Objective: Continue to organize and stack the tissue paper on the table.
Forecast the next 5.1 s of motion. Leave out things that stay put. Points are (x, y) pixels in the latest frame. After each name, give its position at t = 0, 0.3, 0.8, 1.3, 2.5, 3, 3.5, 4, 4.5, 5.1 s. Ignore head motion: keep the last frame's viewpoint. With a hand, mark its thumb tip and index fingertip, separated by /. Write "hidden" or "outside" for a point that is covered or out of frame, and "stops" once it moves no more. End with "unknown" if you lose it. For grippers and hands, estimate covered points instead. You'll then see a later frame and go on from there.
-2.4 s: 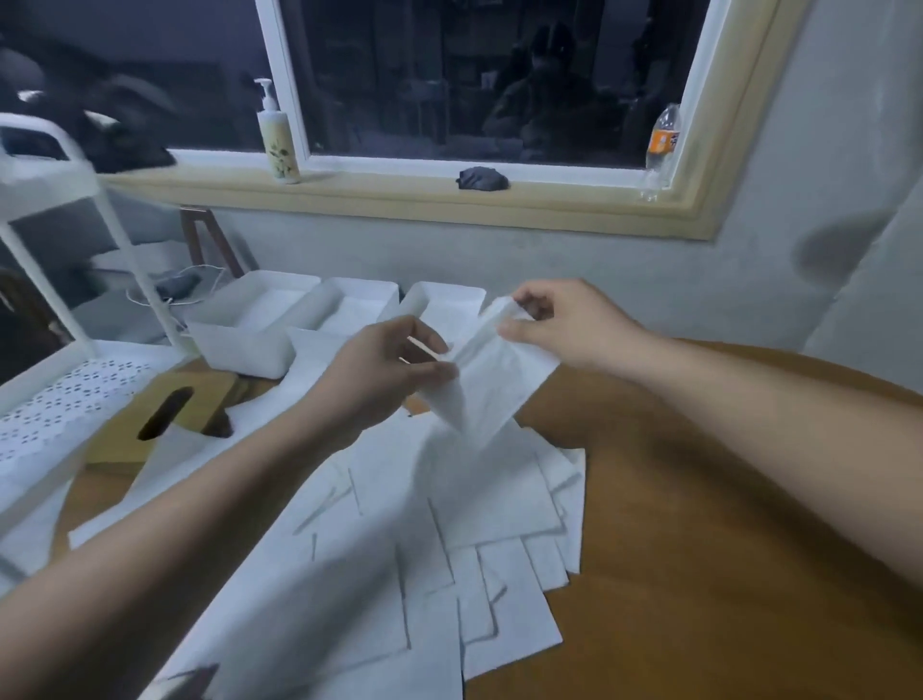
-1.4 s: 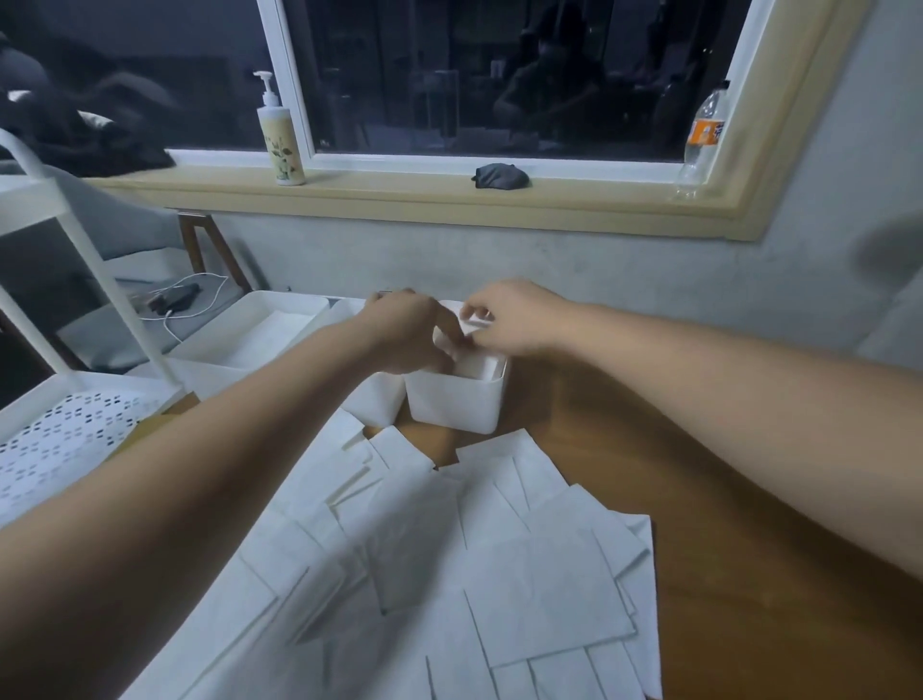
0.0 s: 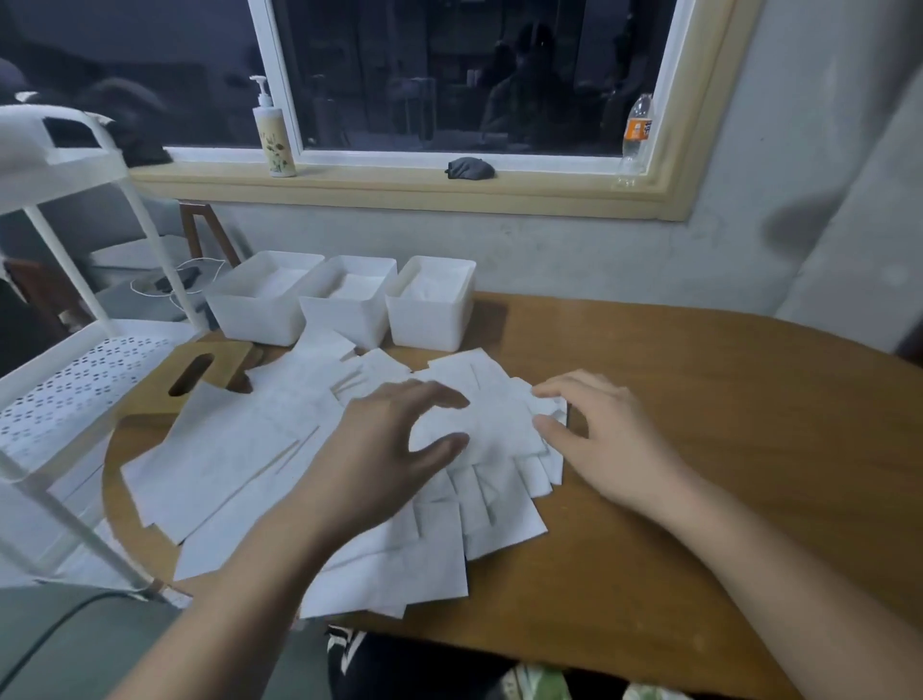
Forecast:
white tissue sheet: (555, 433) (556, 433) (621, 504) (640, 544) (650, 569) hidden hidden hidden hidden hidden
white tissue sheet: hidden hidden (443, 569) (436, 555) (500, 638) (648, 591) (664, 566) (667, 583) (690, 635) (690, 635)
white tissue sheet: hidden hidden hidden hidden hidden (357, 595) (357, 595) (357, 595) (380, 589) (407, 583)
left hand: (466, 433)/(466, 402) (489, 493)/(491, 464) (476, 489)/(479, 474) (445, 597)/(447, 578) (432, 625)/(440, 628) (567, 520)/(549, 518) (585, 484)/(578, 479) (584, 497)/(573, 474) (465, 538)/(462, 523) (429, 663)/(427, 615)
right hand: (540, 419)/(533, 399) (580, 465)/(554, 464) (613, 553)/(605, 549) (610, 582)/(599, 572) (586, 645)/(576, 638) (713, 582)/(721, 579) (715, 557)/(731, 513) (706, 563)/(708, 536) (617, 609)/(600, 578) (603, 618)/(586, 587)

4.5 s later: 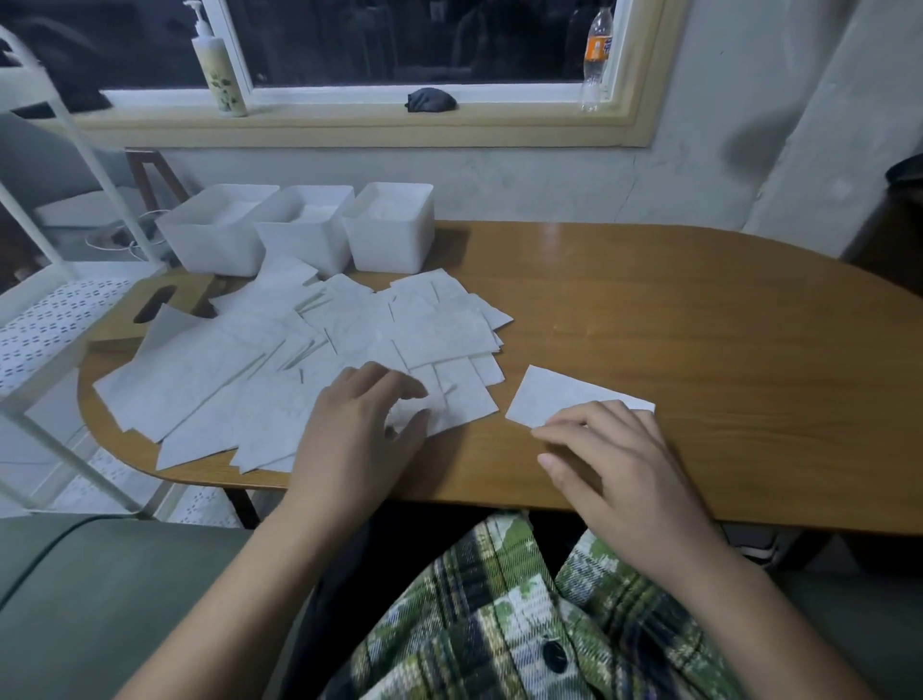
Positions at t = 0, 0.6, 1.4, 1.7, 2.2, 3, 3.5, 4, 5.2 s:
white tissue sheet: (341, 454) (365, 449) (451, 463) (462, 475) (499, 444) (594, 406) (595, 410) (584, 414) (584, 414)
white tissue sheet: hidden (309, 420) (309, 420) (309, 420) (309, 420) (309, 420) (309, 420) (341, 422) (492, 459)
left hand: (422, 415)/(417, 401) (393, 514)/(390, 478) (469, 506)/(478, 473) (420, 499)/(421, 482) (449, 453)/(443, 425) (541, 374)/(526, 369) (527, 372)/(511, 353) (370, 435)/(354, 417) (490, 475)/(483, 463)
right hand: (552, 454)/(539, 435) (540, 463)/(528, 445) (512, 510)/(500, 482) (517, 521)/(511, 482) (565, 453)/(572, 444) (637, 407)/(649, 394) (626, 420)/(623, 397) (545, 455)/(539, 443) (535, 468)/(527, 459)

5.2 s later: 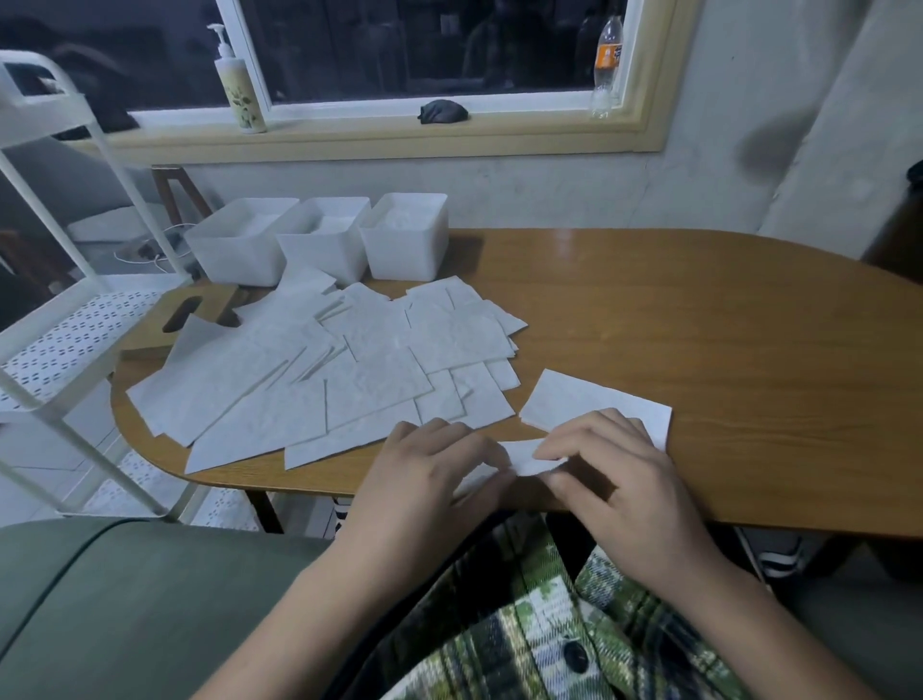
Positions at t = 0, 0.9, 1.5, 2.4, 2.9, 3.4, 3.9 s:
white tissue sheet: (512, 459) (615, 396) (611, 412) (589, 407) stops
white tissue sheet: (260, 427) (260, 427) (260, 427) (290, 403) (332, 401) (520, 423) (541, 392)
left hand: (508, 477)/(501, 466) (558, 370)/(543, 372) (538, 387)/(525, 371) (321, 428)/(310, 428) (350, 397)/(359, 390) (525, 425)/(536, 420) (476, 422)/(479, 415)
right hand: (552, 470)/(544, 462) (653, 393)/(665, 383) (642, 409)/(658, 381) (569, 446)/(566, 426) (562, 437)/(558, 412) (528, 434)/(532, 420) (602, 380)/(612, 394)

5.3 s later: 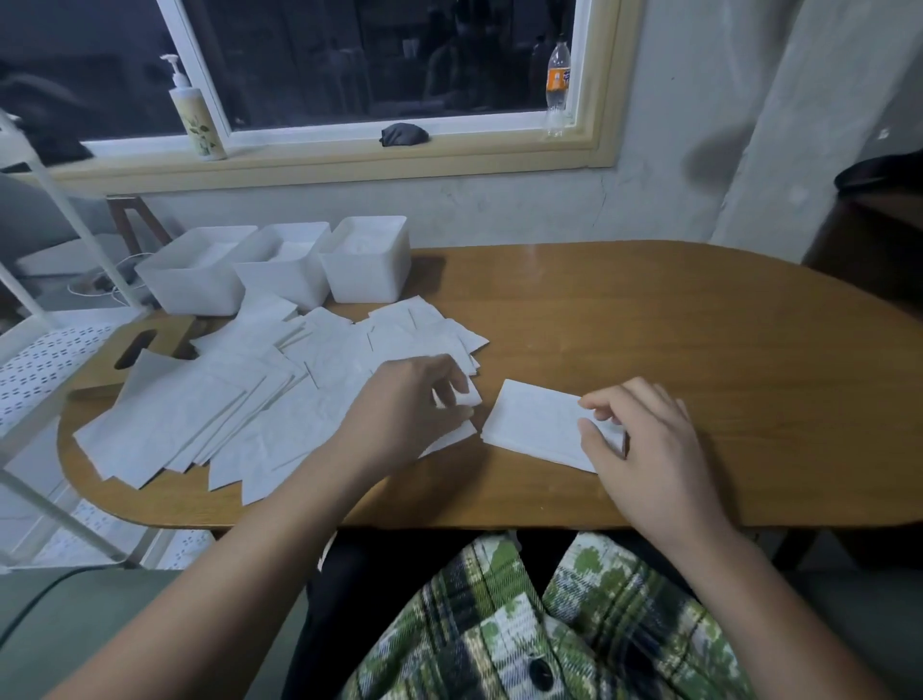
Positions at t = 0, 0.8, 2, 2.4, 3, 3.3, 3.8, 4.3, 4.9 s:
white tissue sheet: (450, 432) (447, 469) (520, 408) (556, 409) (535, 426) stops
white tissue sheet: (400, 425) (400, 425) (400, 425) (400, 425) (400, 425) (400, 425) (400, 425) (413, 423) (443, 429)
left hand: (468, 410)/(460, 398) (455, 536)/(451, 505) (472, 400)/(440, 423) (513, 384)/(494, 389) (481, 402)/(465, 394) (421, 448)/(405, 431) (414, 480)/(412, 463) (409, 452)/(407, 457) (450, 426)/(445, 427)
right hand: (591, 431)/(588, 417) (465, 532)/(461, 483) (589, 403)/(590, 400) (609, 414)/(631, 386) (592, 437)/(591, 422) (545, 456)/(544, 448) (539, 465)/(536, 463) (540, 462)/(535, 463) (462, 445)/(460, 408)

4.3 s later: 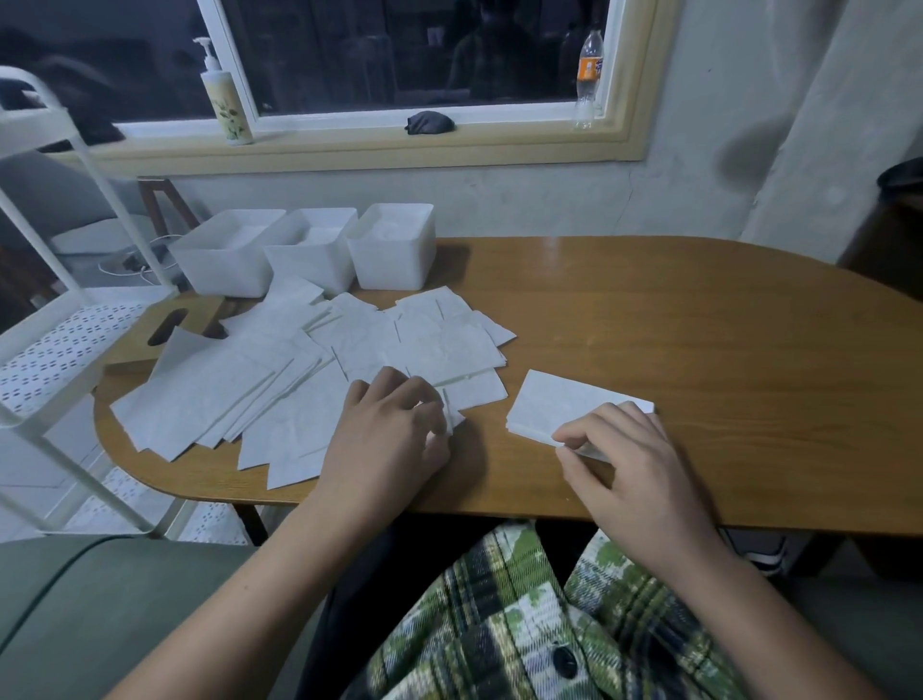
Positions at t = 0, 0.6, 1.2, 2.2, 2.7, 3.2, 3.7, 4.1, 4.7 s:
white tissue sheet: (441, 408) (479, 413) (530, 399) (585, 417) (581, 410) stops
white tissue sheet: hidden hidden hidden hidden (436, 419) (446, 421) (473, 448) (488, 456) (566, 400)
left hand: (434, 437)/(433, 442) (483, 412)/(477, 413) (477, 419)/(471, 404) (527, 391)/(511, 381) (445, 433)/(428, 416) (453, 465)/(447, 456) (490, 504)/(496, 474) (498, 524)/(481, 443) (508, 390)/(473, 407)
right hand: (567, 453)/(562, 453) (493, 432)/(491, 395) (580, 379)/(590, 367) (632, 414)/(641, 387) (552, 456)/(548, 444) (557, 459)/(553, 454) (521, 524)/(504, 478) (524, 482)/(525, 487) (620, 404)/(628, 394)

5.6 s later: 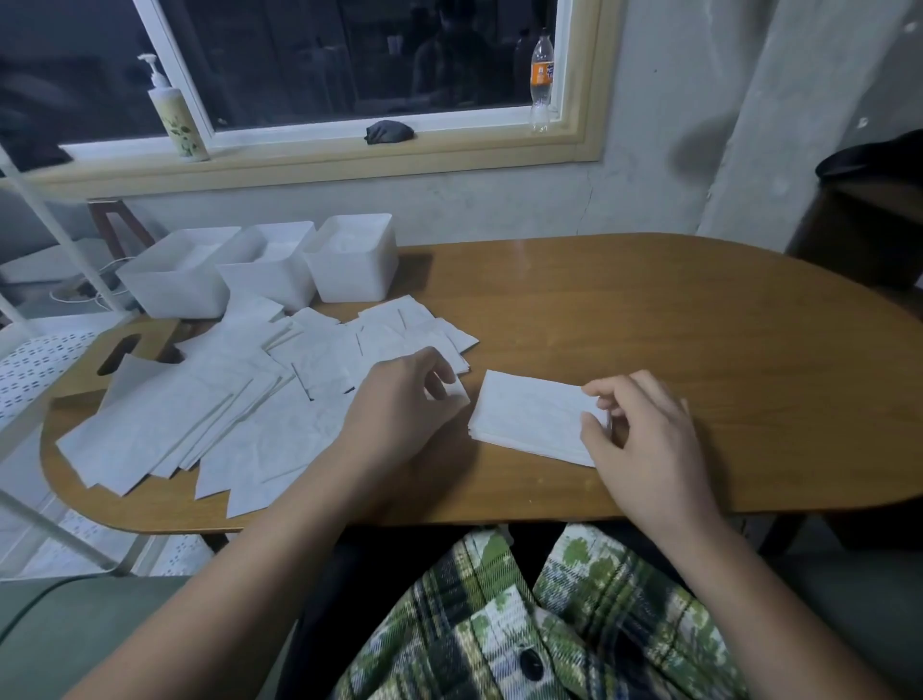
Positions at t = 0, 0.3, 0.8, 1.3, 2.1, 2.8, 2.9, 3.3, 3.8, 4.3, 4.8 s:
white tissue sheet: (453, 393) (441, 397) (429, 382) (480, 363) (542, 403) (539, 418) (539, 418) (539, 418) (539, 418) (539, 418) hidden
white tissue sheet: (414, 346) (414, 346) (414, 346) (414, 346) (414, 346) (414, 346) (414, 346) (414, 356) (453, 357) (534, 370) (548, 401)
left hand: (462, 398)/(448, 386) (424, 411)/(425, 401) (402, 388)/(411, 371) (422, 359)/(429, 343) (487, 390)/(479, 379) (419, 401)/(417, 385) (409, 400)/(413, 386) (394, 378)/(399, 395) (431, 356)/(445, 355) (483, 378)/(478, 371) (500, 381)/(484, 378)
right hand: (590, 423)/(588, 404) (556, 440)/(550, 426) (560, 430)/(555, 417) (520, 413)/(535, 357) (595, 403)/(606, 377) (587, 421)/(586, 402) (587, 421)/(586, 405) (586, 422)/(584, 411) (556, 404)/(572, 362) (585, 372)/(591, 389) (582, 409)/(605, 366)

